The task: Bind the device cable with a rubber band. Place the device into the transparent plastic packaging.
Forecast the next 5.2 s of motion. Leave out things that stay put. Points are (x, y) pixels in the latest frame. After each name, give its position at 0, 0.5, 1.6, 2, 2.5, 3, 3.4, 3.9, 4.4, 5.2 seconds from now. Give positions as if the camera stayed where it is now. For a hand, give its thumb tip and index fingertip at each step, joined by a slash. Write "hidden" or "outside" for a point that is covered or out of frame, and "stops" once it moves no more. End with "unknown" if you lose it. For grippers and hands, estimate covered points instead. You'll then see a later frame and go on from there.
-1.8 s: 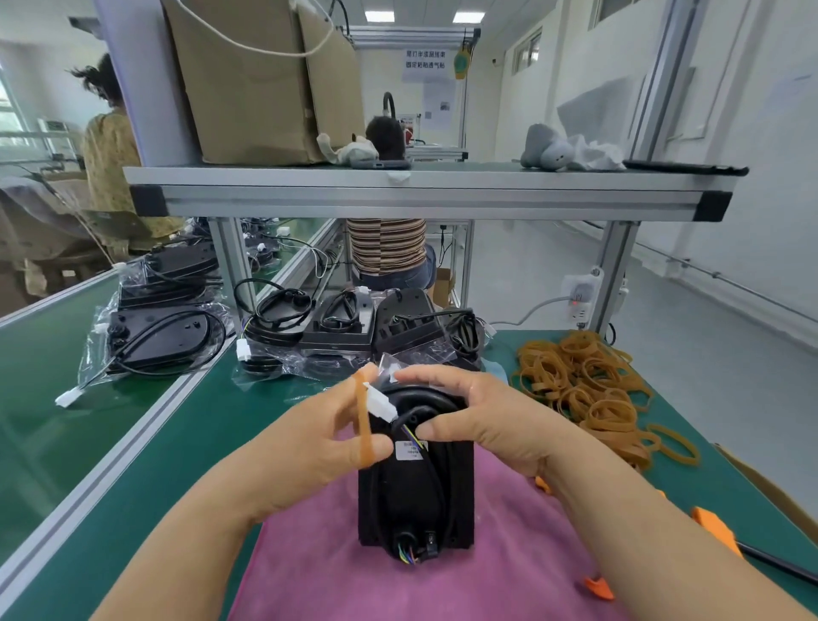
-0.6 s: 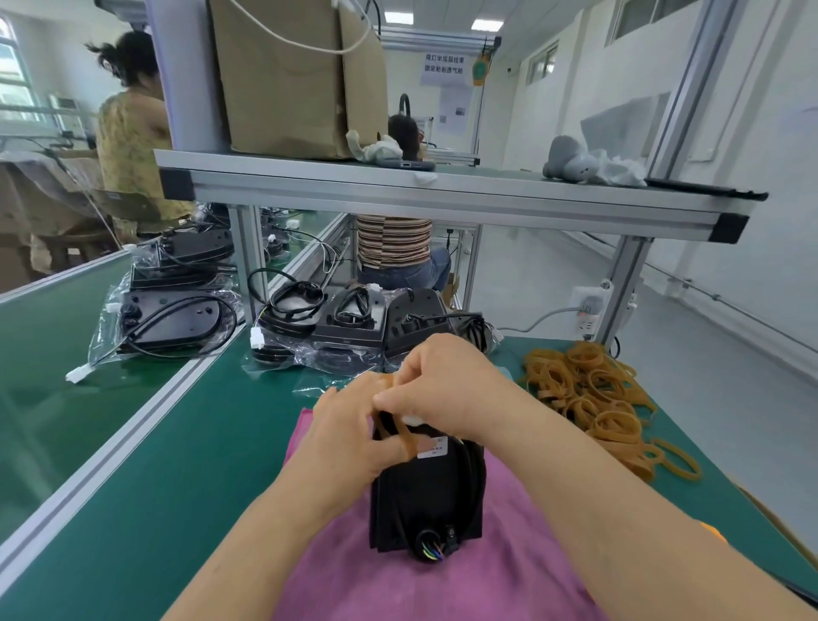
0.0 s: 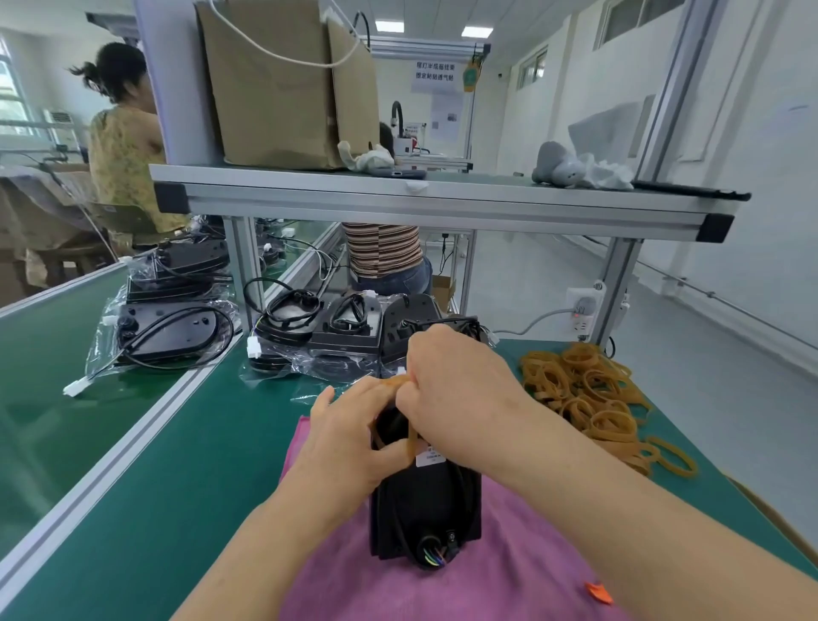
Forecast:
black and red device with cable and clear plastic wrap: (427, 487) (427, 486) (436, 489) (435, 485) (432, 475) (460, 471) (466, 498) (419, 439) (430, 531) (442, 534)
tan rubber band: (410, 429) (417, 419) (468, 459) (469, 444) (427, 438) (448, 391) (443, 421) (440, 500) (437, 586) (455, 598)
left hand: (427, 440)/(431, 404) (426, 438)/(429, 393) (436, 462)/(436, 404) (426, 449)/(434, 395) (388, 423)/(377, 370) (389, 471)/(405, 372) (437, 489)/(434, 427) (418, 472)/(387, 463) (406, 476)/(399, 514) (421, 441)/(417, 445)
right hand: (406, 376)/(419, 379) (412, 387)/(392, 350) (484, 424)/(503, 424) (500, 374)/(499, 380) (450, 439)/(440, 393) (479, 401)/(450, 384) (452, 419)/(428, 441) (493, 366)/(448, 401) (436, 457)/(446, 453) (443, 465)/(444, 452)

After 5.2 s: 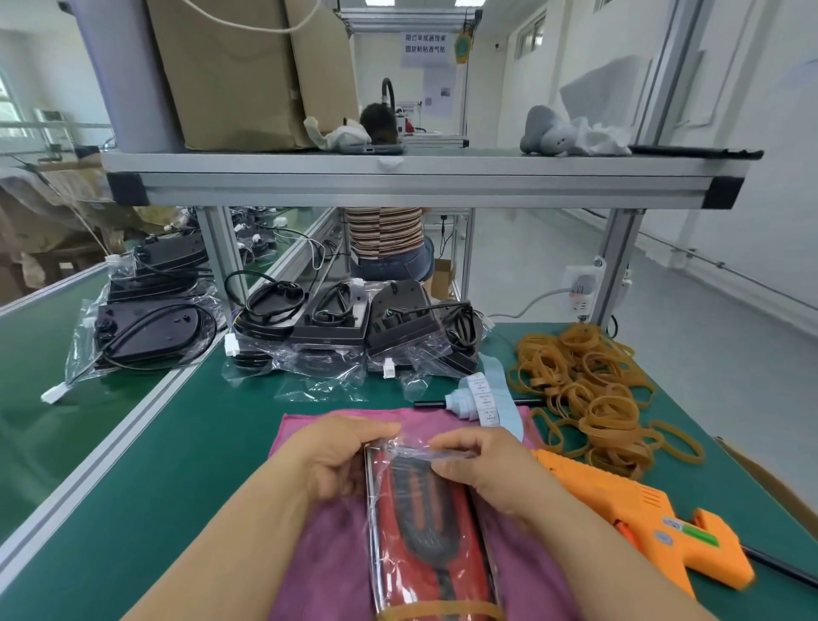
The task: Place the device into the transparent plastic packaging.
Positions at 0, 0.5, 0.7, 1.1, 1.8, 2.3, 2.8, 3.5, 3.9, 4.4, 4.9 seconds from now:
black and red device with cable and clear plastic wrap: (431, 535) (419, 534) (418, 533) (421, 534) (423, 540) (423, 540) (414, 538) (408, 474) (413, 452) (416, 404) (400, 454)
tan rubber band: (438, 609) (415, 614) (415, 614) (416, 614) (417, 614) (417, 614) (388, 619) (426, 567) (403, 552) (411, 487) (412, 536)
tan rubber band: hidden hidden hidden hidden (422, 437) (346, 383) (331, 439) (303, 382) (270, 415) (283, 391) (294, 371)
left hand: (405, 438)/(401, 443) (375, 394)/(371, 420) (374, 399)/(372, 421) (371, 409)/(376, 424) (407, 385)/(425, 417) (357, 393)/(375, 352) (349, 419)/(353, 427) (338, 403)/(343, 330) (302, 441)/(321, 380) outside (328, 410)/(317, 313)
right hand: (429, 463)/(429, 449) (454, 443)/(447, 460) (471, 405)/(471, 436) (545, 422)/(542, 429) (434, 416)/(421, 414) (437, 422)/(451, 444) (423, 479)/(441, 463) (412, 390)/(433, 376) (444, 342)/(464, 340) (436, 321)/(449, 316) (414, 371)/(431, 367)

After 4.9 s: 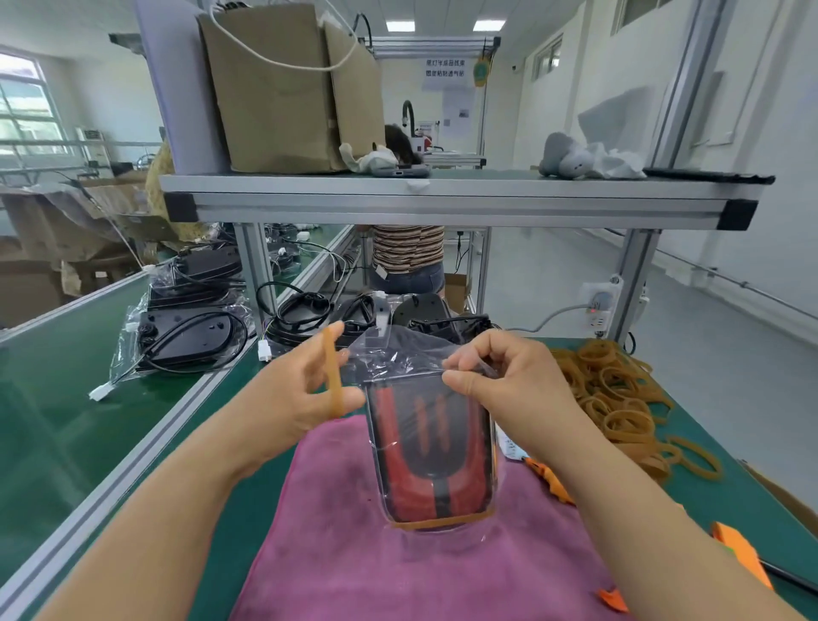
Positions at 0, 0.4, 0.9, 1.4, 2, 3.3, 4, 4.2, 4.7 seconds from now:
black and red device with cable and clear plastic wrap: (431, 448) (447, 457) (466, 471) (472, 476) (460, 457) (463, 457) (447, 456) (442, 443) (440, 460)
tan rubber band: (442, 521) (455, 530) (467, 547) (472, 542) (470, 527) (479, 522) (445, 521) (448, 503) hidden
tan rubber band: (332, 373) (388, 394) (416, 414) (433, 375) (471, 404) (476, 429) (451, 430) (450, 431) (486, 431)
left hand: (365, 408)/(351, 322) (421, 427)/(402, 336) (448, 443)/(431, 358) (464, 442)/(462, 394) (441, 429)/(462, 358) (448, 436)/(443, 344) (420, 436)/(422, 398) (410, 441)/(411, 382) (407, 492)/(398, 437)
right hand: (440, 377)/(456, 372) (454, 390)/(470, 385) (485, 366)/(496, 379) (422, 388)/(436, 377) (505, 353)/(493, 344) (514, 423)/(491, 420) (508, 438)/(502, 428) (503, 417)/(499, 417) (494, 445)/(471, 428)

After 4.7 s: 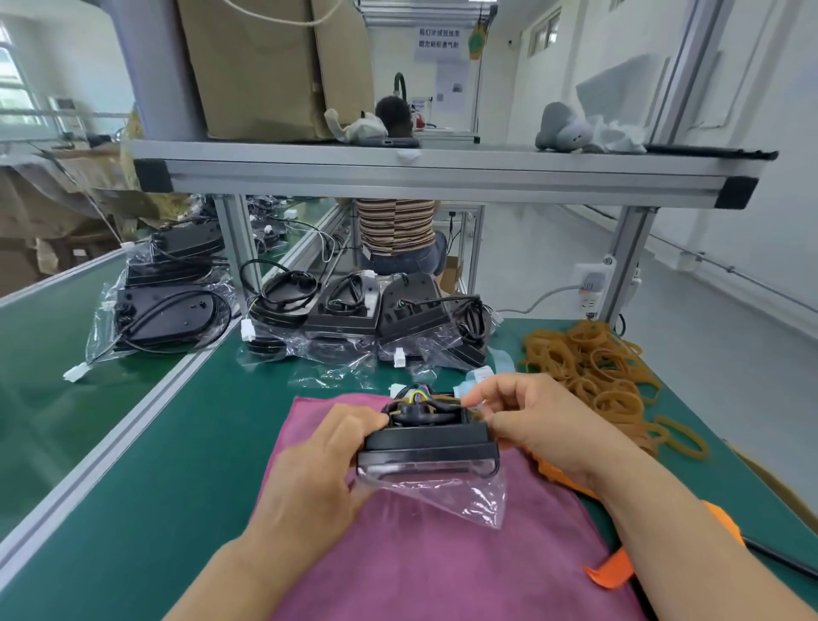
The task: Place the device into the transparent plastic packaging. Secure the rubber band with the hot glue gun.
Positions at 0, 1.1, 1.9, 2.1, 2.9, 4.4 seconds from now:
black and red device with cable and clear plastic wrap: (428, 442) (433, 509) stops
tan rubber band: (476, 412) (428, 507) (419, 513) stops
orange hot glue gun: (601, 502) (601, 502) (670, 533) (684, 554) (681, 530) (610, 540)
left hand: (394, 474)/(385, 418) (334, 547)/(380, 527) (337, 529)/(377, 526) (336, 529)/(377, 532) (331, 530)/(364, 532) (357, 526)/(377, 530)
right hand: (483, 426)/(461, 410) (500, 510)/(478, 506) (611, 541)/(680, 562) (622, 549)/(689, 591) (613, 518)/(590, 497) (600, 516)/(555, 470)

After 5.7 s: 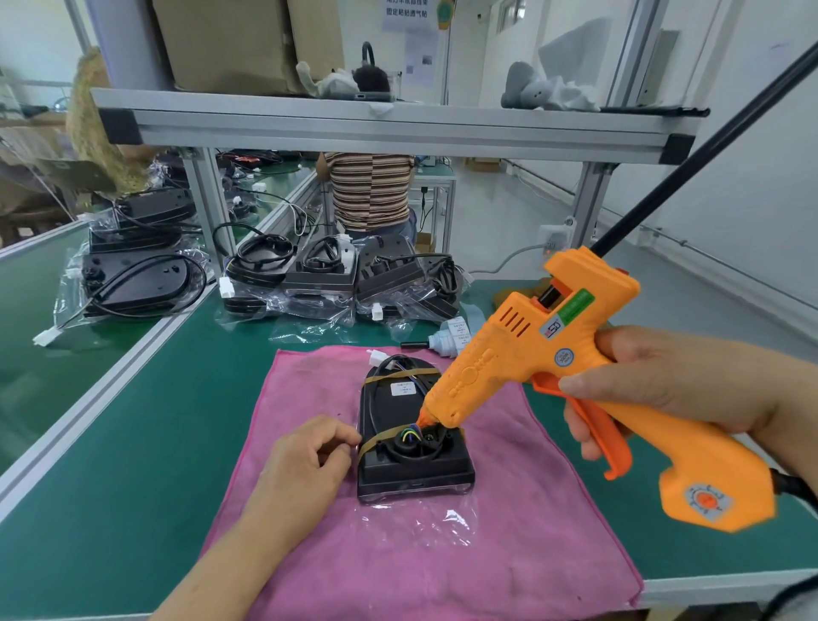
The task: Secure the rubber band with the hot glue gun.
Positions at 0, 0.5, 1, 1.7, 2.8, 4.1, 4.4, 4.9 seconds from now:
orange hot glue gun: (562, 352) (571, 354) (565, 339) (560, 339) hidden (613, 406) (594, 410) (581, 415)
right hand: (554, 386)/(525, 371) (558, 381)/(530, 367) (559, 375)/(535, 370) (555, 368)/(533, 364) unknown

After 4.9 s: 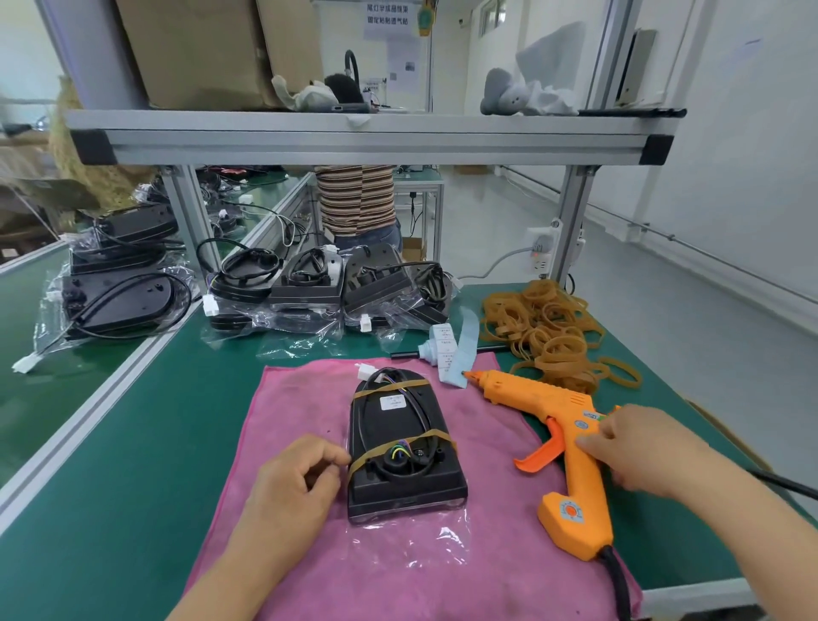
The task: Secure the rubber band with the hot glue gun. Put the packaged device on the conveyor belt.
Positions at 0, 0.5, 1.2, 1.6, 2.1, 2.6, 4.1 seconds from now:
black and red device with cable and clear plastic wrap: (404, 444) (404, 445) (341, 385) outside outside outside hidden
tan rubber band: (391, 387) (391, 386) (334, 322) outside outside outside hidden
tan rubber band: (400, 442) (389, 448) (341, 397) (22, 384) outside outside hidden
left hand: (329, 475)/(350, 474) (330, 424)/(335, 448) (290, 360)/(321, 374) outside outside outside (206, 232)/(197, 246)
right hand: (575, 433)/(608, 467) (418, 390)/(416, 402) (367, 336)/(360, 324) outside/(28, 318) outside outside (232, 233)/(236, 233)

